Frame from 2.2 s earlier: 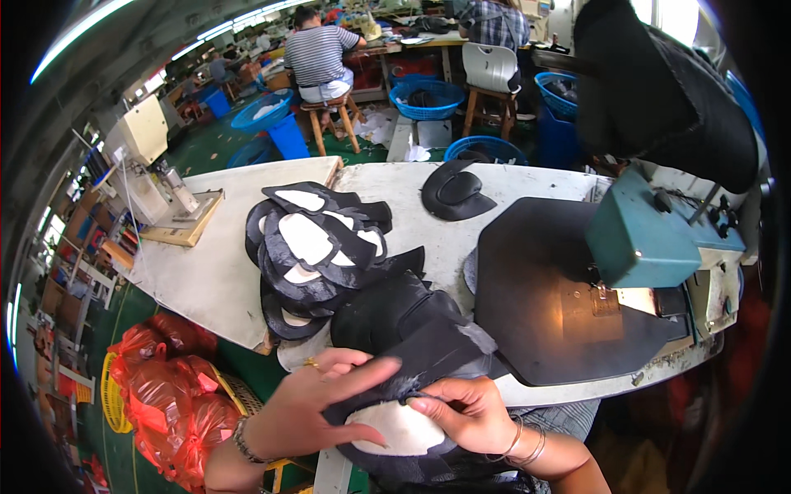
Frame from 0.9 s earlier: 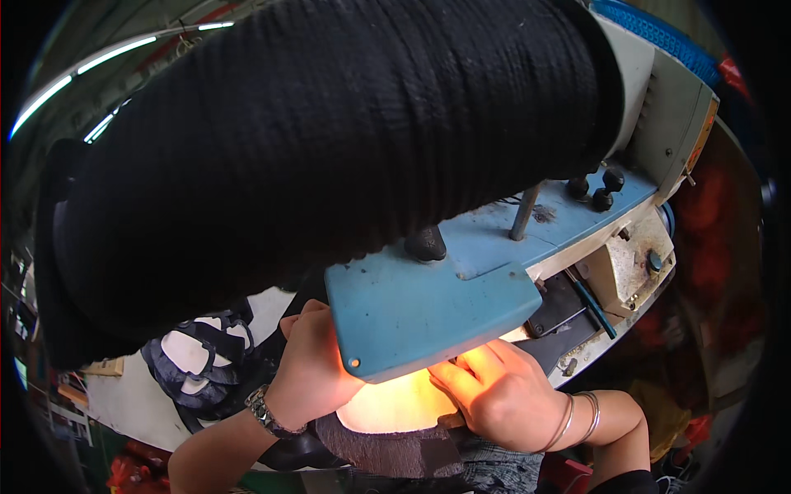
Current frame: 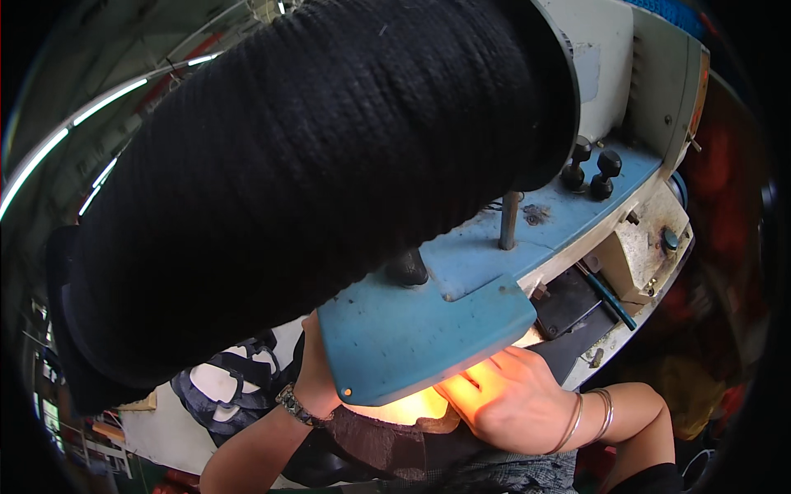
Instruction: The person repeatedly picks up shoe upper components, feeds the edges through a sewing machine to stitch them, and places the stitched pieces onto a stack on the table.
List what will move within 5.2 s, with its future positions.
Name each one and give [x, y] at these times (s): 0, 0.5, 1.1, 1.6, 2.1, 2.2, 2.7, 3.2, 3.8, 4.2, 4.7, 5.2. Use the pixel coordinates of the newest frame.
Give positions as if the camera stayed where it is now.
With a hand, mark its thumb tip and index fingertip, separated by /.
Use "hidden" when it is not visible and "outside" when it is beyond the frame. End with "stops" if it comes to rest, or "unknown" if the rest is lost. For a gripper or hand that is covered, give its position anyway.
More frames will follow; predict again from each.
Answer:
black shoe upper with white insert: [393, 416] [402, 416] [409, 411] [404, 419] [395, 415] [395, 415] [405, 417] [414, 411] [386, 408] [391, 414] [392, 423] [403, 424]
left hand: [345, 311]/[373, 289] [377, 385]/[359, 339] [356, 441]/[404, 403] [389, 404]/[423, 395] [377, 413]/[406, 382] [374, 413]/[403, 386] [399, 416]/[415, 392] [408, 421]/[429, 388] [419, 411]/[426, 383] [424, 419]/[424, 376] [386, 419]/[400, 389] [400, 424]/[402, 382]
right hand: [464, 405]/[443, 376] [459, 404]/[450, 379] [460, 414]/[456, 380] [446, 427]/[446, 383] [446, 446]/[448, 377] [445, 446]/[450, 378] [443, 446]/[451, 377] [446, 432]/[455, 379] [452, 426]/[456, 375] [455, 435]/[459, 380] [452, 437]/[457, 376] [454, 426]/[456, 383]

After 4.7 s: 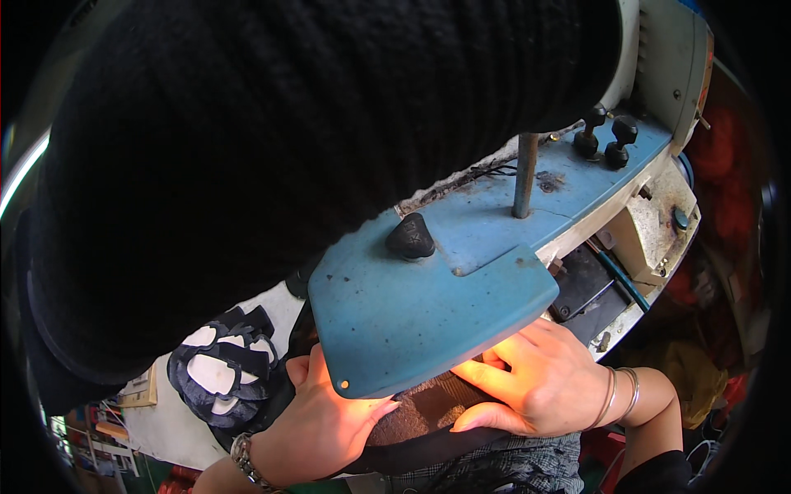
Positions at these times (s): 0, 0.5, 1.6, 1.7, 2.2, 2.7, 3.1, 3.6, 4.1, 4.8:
black shoe upper with white insert: [395, 414] [407, 414] [423, 405] [415, 400] [368, 409] [356, 440] [361, 444] [315, 483] [308, 448] [308, 448]
black shoe upper with white insert: [210, 373] [210, 373] [210, 373] [210, 373] [210, 373] [210, 373] [210, 373] [210, 373] [210, 373] [197, 357]
left hand: [389, 409]/[403, 377] [404, 415]/[405, 369] [443, 403]/[437, 368] [440, 402]/[435, 363] [415, 443]/[397, 402] [400, 475]/[392, 446] outside/[396, 441] outside/[294, 479] [313, 443]/[266, 419] [206, 384]/[201, 379]
right hand: [460, 428]/[464, 363] [462, 416]/[463, 369] [479, 380]/[471, 358] [474, 385]/[464, 359] [439, 428]/[428, 402] [437, 456]/[409, 410] [475, 429]/[475, 373] [381, 454]/[358, 436] [444, 395]/[438, 369] [398, 436]/[384, 419]

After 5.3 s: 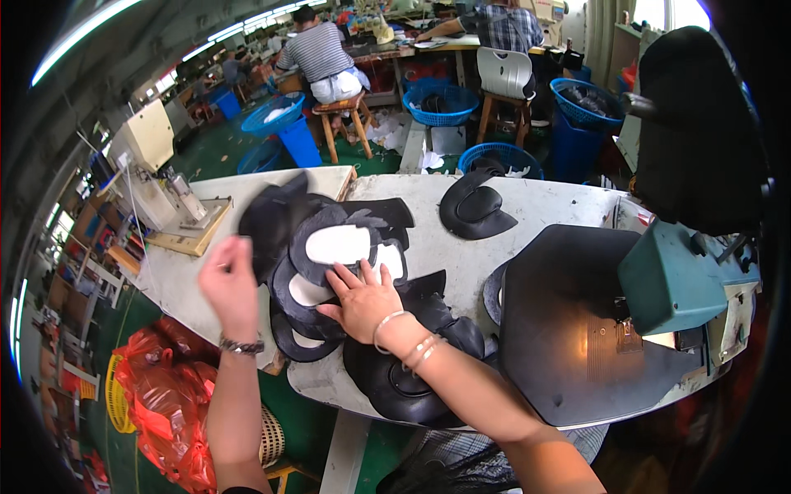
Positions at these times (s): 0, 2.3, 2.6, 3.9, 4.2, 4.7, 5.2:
black shoe upper with white insert: [272, 219] [556, 391] [564, 368] [581, 368] [571, 366] [572, 366] [578, 362]
left hand: [250, 242]/[246, 238] [565, 355]/[550, 321] [577, 318]/[564, 299] [599, 278]/[598, 255] [573, 242]/[587, 248] [581, 252]/[591, 245] [583, 236]/[584, 231]
right hand: [325, 307]/[336, 270] [609, 402]/[609, 375] [612, 382]/[613, 342] [594, 399]/[611, 348] [609, 376]/[610, 346] [607, 373]/[608, 342] [603, 380]/[607, 352]

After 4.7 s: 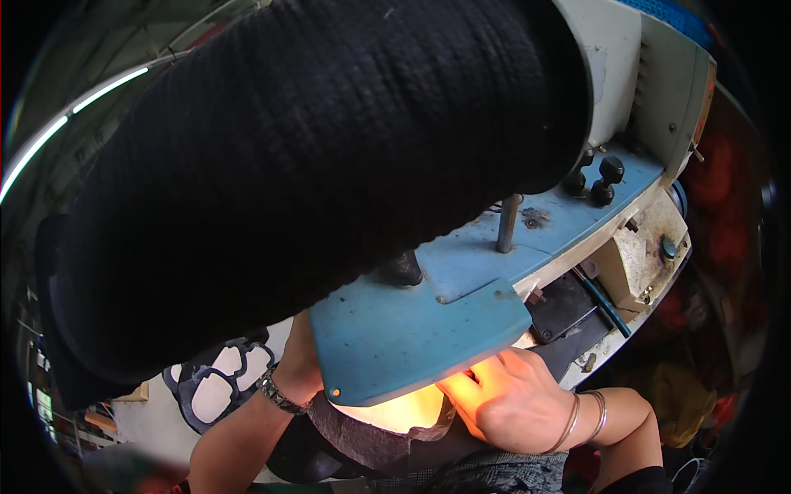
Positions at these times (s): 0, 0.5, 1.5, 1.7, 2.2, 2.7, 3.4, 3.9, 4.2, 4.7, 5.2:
black shoe upper with white insert: [391, 416] [392, 413] [399, 414] [395, 414] [386, 414] [398, 411] [371, 407] [380, 408] [399, 418] [406, 419] [421, 412]
left hand: [346, 308]/[382, 279] [338, 292]/[367, 269] [371, 425]/[389, 395] [375, 404]/[390, 391] [359, 391]/[400, 387] [379, 410]/[396, 394] [410, 421]/[412, 392] [418, 422]/[422, 385] [431, 444]/[421, 387] [399, 420]/[408, 383] [426, 426]/[416, 383]
right hand: [464, 398]/[438, 372] [460, 407]/[442, 384] [449, 402]/[447, 386] [445, 403]/[443, 384] [422, 446]/[442, 386] [423, 443]/[438, 381] [430, 436]/[441, 379] [435, 432]/[445, 378] [431, 434]/[444, 379] [433, 426]/[443, 382] [454, 396]/[464, 380]

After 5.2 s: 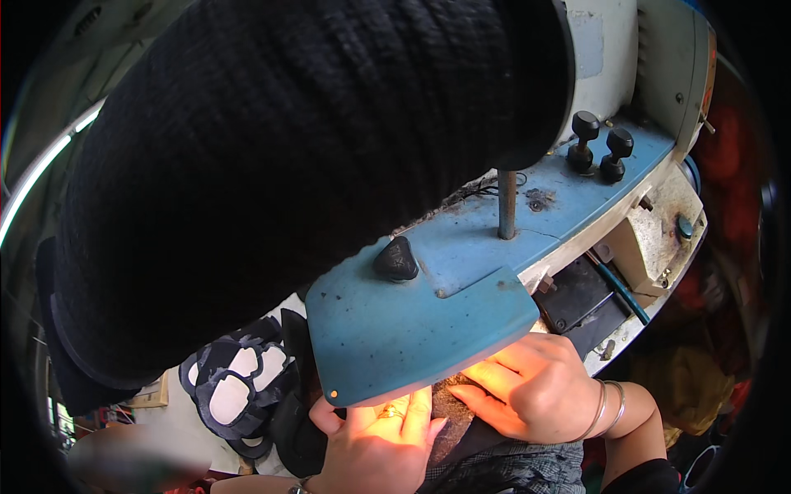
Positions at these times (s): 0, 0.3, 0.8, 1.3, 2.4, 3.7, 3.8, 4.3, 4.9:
black shoe upper with white insert: [433, 408] [433, 406] [423, 403] [408, 390] [371, 432] [312, 463] stops
black shoe upper with white insert: [229, 400] [229, 400] [229, 400] [229, 400] [229, 400] [230, 396] [226, 398] [254, 461] outside
left hand: [437, 422]/[426, 378] [458, 426]/[443, 380] [458, 420]/[433, 374] [446, 413]/[432, 374] [431, 486]/[411, 457] [255, 429]/[240, 400] [238, 420]/[231, 405] outside/[296, 476] outside
right hand: [465, 391]/[475, 374] [481, 382]/[481, 364] [482, 383]/[476, 365] [462, 386]/[454, 374] [466, 441]/[436, 410] [440, 429]/[439, 408] [414, 439]/[406, 415] [289, 444]/[279, 429] outside/[373, 488]

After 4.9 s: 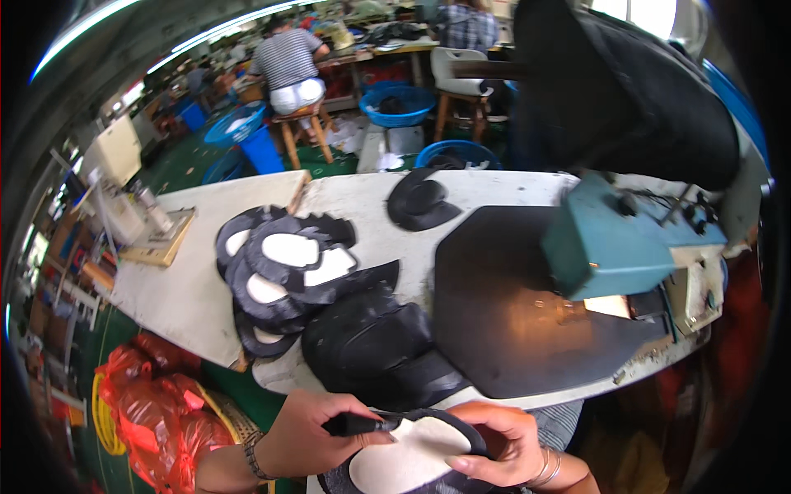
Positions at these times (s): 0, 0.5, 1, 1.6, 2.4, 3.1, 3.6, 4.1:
black shoe upper with white insert: [405, 457] [529, 350] [536, 332] [533, 335] [535, 327] [542, 326] [538, 328] [537, 321]
left hand: [391, 442]/[377, 422] [509, 316]/[492, 291] [488, 256]/[505, 238] [499, 273]/[501, 248] [532, 235]/[514, 210] [473, 377]/[497, 338] [482, 329]/[520, 330] [476, 313]/[523, 321]
right hand: [446, 450]/[440, 417] [551, 367]/[552, 328] [557, 361]/[547, 314] [552, 361]/[544, 317] [546, 366]/[545, 324] [542, 353]/[552, 322] [532, 363]/[545, 329] [525, 390]/[547, 326]

